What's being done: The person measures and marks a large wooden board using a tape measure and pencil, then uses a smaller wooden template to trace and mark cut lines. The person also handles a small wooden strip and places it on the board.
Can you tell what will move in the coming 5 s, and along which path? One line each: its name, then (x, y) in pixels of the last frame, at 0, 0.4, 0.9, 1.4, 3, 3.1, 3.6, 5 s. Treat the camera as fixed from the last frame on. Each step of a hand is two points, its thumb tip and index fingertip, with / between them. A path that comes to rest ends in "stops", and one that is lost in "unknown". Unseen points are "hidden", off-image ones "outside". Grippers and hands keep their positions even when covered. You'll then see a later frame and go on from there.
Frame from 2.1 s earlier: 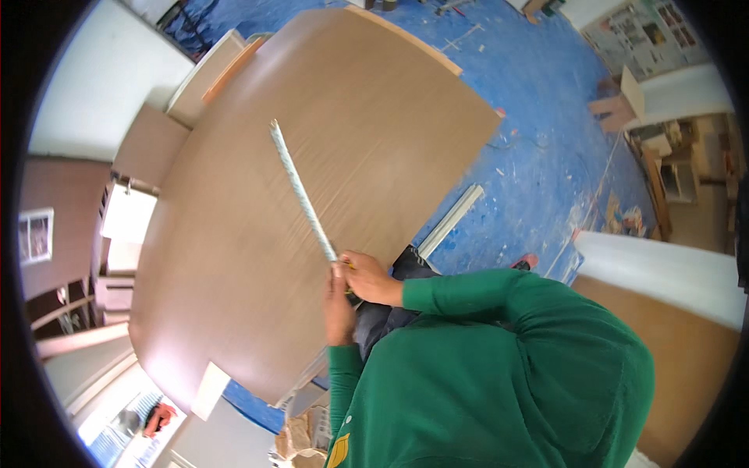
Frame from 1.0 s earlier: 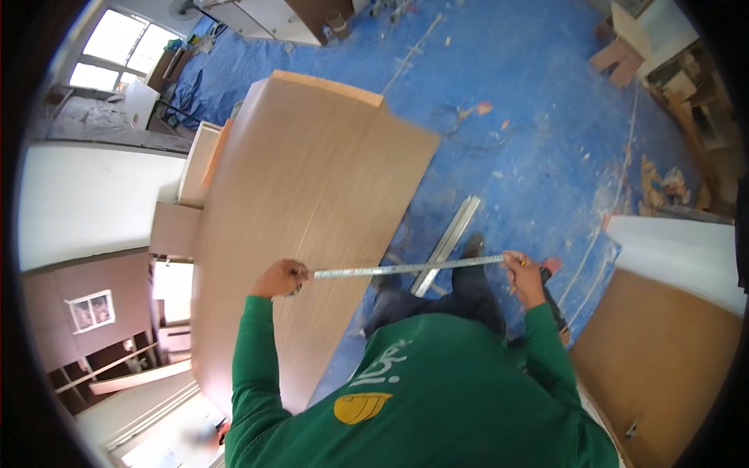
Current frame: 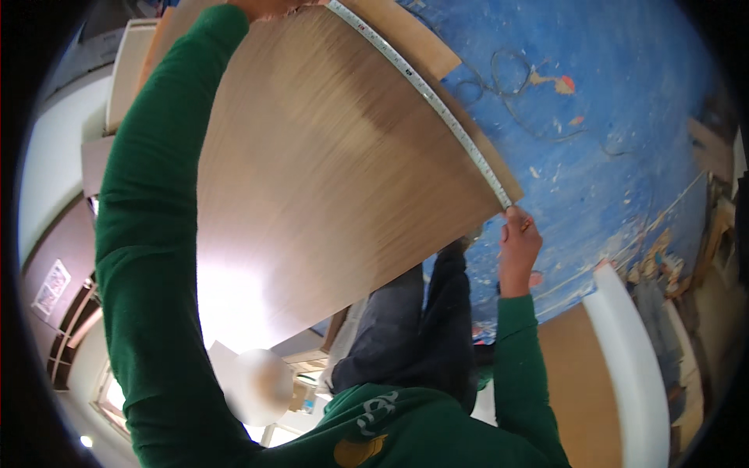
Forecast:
yellow and black tape measure: (318, 4) outside (310, 7) outside hidden outside outside outside
left hand: outside outside (322, 22)/(315, 11) (324, 9)/(315, 7) (541, 101)/(526, 86) (539, 170)/(526, 150) (521, 192)/(518, 193) (530, 222)/(527, 218)
right hand: (512, 209)/(507, 211) (511, 211)/(508, 218) (534, 272)/(528, 264) (622, 209)/(619, 214) outside outside outside outside

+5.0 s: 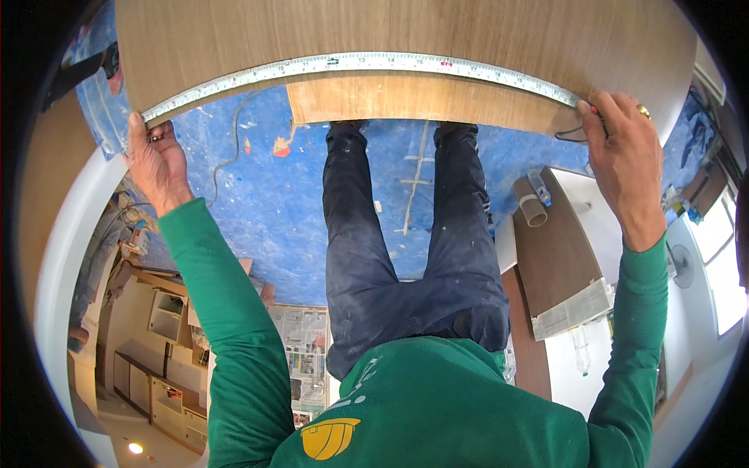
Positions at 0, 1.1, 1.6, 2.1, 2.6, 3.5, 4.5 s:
yellow and black tape measure: (592, 110) (590, 109) (594, 104) (607, 111) (610, 120) (605, 122) (568, 124)
yellow pencil: hidden hidden hidden (546, 78) (518, 53) (508, 68) (592, 84)
left hand: (133, 119)/(140, 111) (138, 135)/(150, 117) (139, 117)/(140, 108) (137, 123)/(134, 115) (139, 118)/(137, 109) (133, 128)/(136, 115) (449, 146)/(473, 70)
right hand: (587, 107)/(597, 110) (584, 104)/(595, 110) (586, 105)/(589, 100) (509, 75)/(519, 48) (496, 58)/(495, 48) (504, 67)/(495, 55) (572, 52)/(544, 17)

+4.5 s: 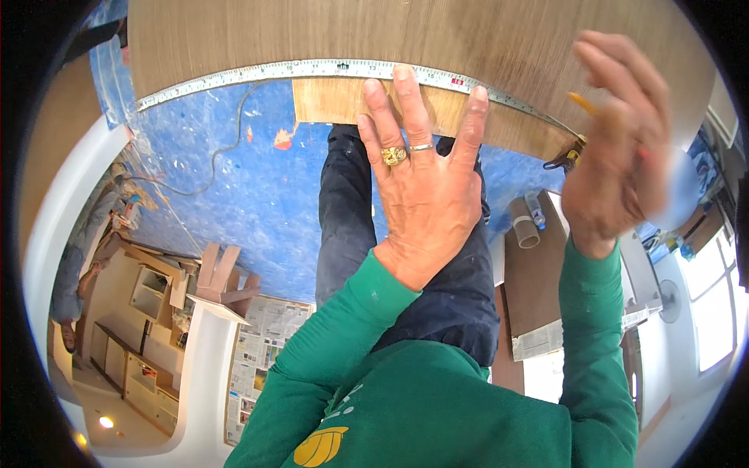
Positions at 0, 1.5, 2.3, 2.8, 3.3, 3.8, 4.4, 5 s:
yellow and black tape measure: (573, 157) (602, 166) (602, 167) (509, 99) (546, 191) (409, 326) (437, 286) (422, 153)
yellow pencil: (606, 124) (515, 100) (520, 88) (555, 144) (574, 162) (584, 152) (598, 137) (522, 85)
left hand: (449, 164)/(484, 91) (454, 165)/(476, 99) (453, 163)/(473, 103) (453, 162)/(474, 95) (380, 143)/(397, 103) (386, 319)/(407, 285) (456, 298)/(439, 259) (398, 174)/(434, 97)
right hand: (591, 89)/(567, 47) (480, 85)/(490, 81) (484, 75)/(494, 71) (533, 141)/(542, 107) (526, 209)/(555, 164) (383, 357)/(409, 304) (560, 140)/(553, 120) (481, 78)/(485, 65)

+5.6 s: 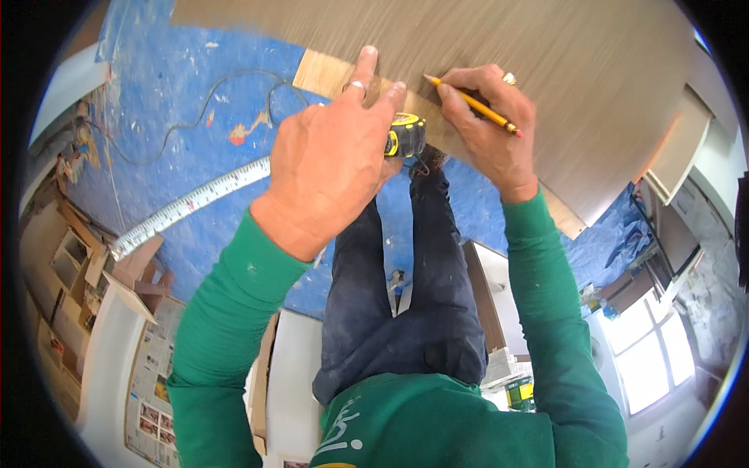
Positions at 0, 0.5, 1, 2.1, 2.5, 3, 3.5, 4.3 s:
yellow and black tape measure: (404, 136) (410, 133) (400, 131) (402, 123) (422, 323) (513, 357) (546, 367) (477, 386)
yellow pencil: (474, 104) (467, 101) (464, 110) (471, 274) (468, 325) hidden hidden (465, 401)
left hand: (375, 164)/(395, 92) (397, 163)/(406, 92) (386, 160)/(394, 91) (385, 144)/(393, 91) (393, 315)/(411, 289) (480, 373)/(470, 363) (556, 359)/(565, 340) (469, 239)/(457, 215)
right hand: (442, 97)/(449, 85) (445, 92)/(453, 89) (434, 103)/(445, 99) (487, 177)/(489, 176) (403, 378)/(436, 326) (503, 380)/(510, 349) (540, 384)/(547, 357) (478, 388)/(464, 394)

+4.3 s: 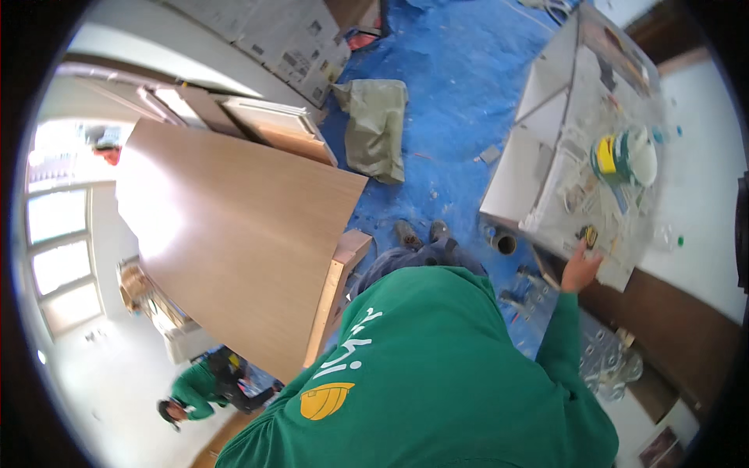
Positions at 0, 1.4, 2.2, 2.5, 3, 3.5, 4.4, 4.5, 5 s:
yellow pencil: (606, 254) (482, 129) hidden hidden hidden hidden (467, 292) (465, 330) (395, 289)
small plywood panel with one white face: (293, 143) (293, 143) (293, 143) (292, 173) (287, 174) (307, 180) (363, 299) (361, 322) (352, 330)
left hand: (354, 322)/(353, 321) (404, 288)/(405, 288) (420, 336)/(430, 334) (481, 346)/(490, 347) (472, 334)/(476, 333) (420, 314)/(422, 314) (327, 260)/(332, 242) (318, 297)/(319, 279) (321, 345)/(315, 328)
right hand: (582, 242)/(600, 250) (469, 130)/(477, 134) (341, 171)/(356, 165) (320, 182)/(332, 172) (311, 176)/(319, 172) (322, 159)/(332, 153) (459, 304)/(427, 305) (457, 334)/(430, 341) (403, 310)/(382, 309)

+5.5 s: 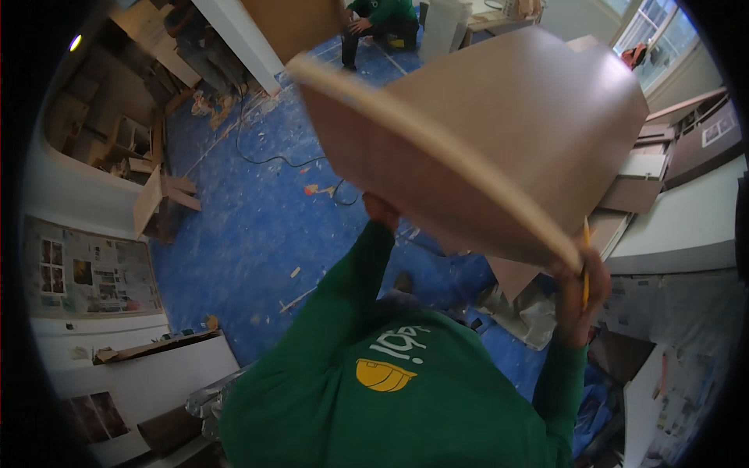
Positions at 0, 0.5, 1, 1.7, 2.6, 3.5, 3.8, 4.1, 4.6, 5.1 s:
yellow pencil: (586, 267) (543, 221) (533, 250) (527, 254) (540, 279) (536, 274) (536, 275) (536, 273) (531, 267) (471, 237)
small plywood panel with one white face: (439, 175) (421, 185) (425, 233) (425, 237) (455, 240) (441, 247) (443, 246) (442, 243) (427, 236) (356, 209)
left hand: (370, 182)/(383, 173) (333, 217)/(343, 223) (333, 238)/(341, 242) (327, 251)/(337, 247) (345, 233)/(356, 230) (338, 247)/(348, 244) (340, 245)/(350, 242) (341, 242)/(350, 239) (325, 244)/(334, 240) (277, 228)/(289, 224)
right hand: (555, 258)/(564, 248) (541, 201)/(536, 207) (521, 243)/(526, 257) (516, 244)/(519, 261) (532, 267)/(527, 281) (526, 260)/(523, 274) (526, 260)/(524, 273) (526, 258)/(522, 272) (520, 253)/(515, 266) (456, 223)/(455, 237)

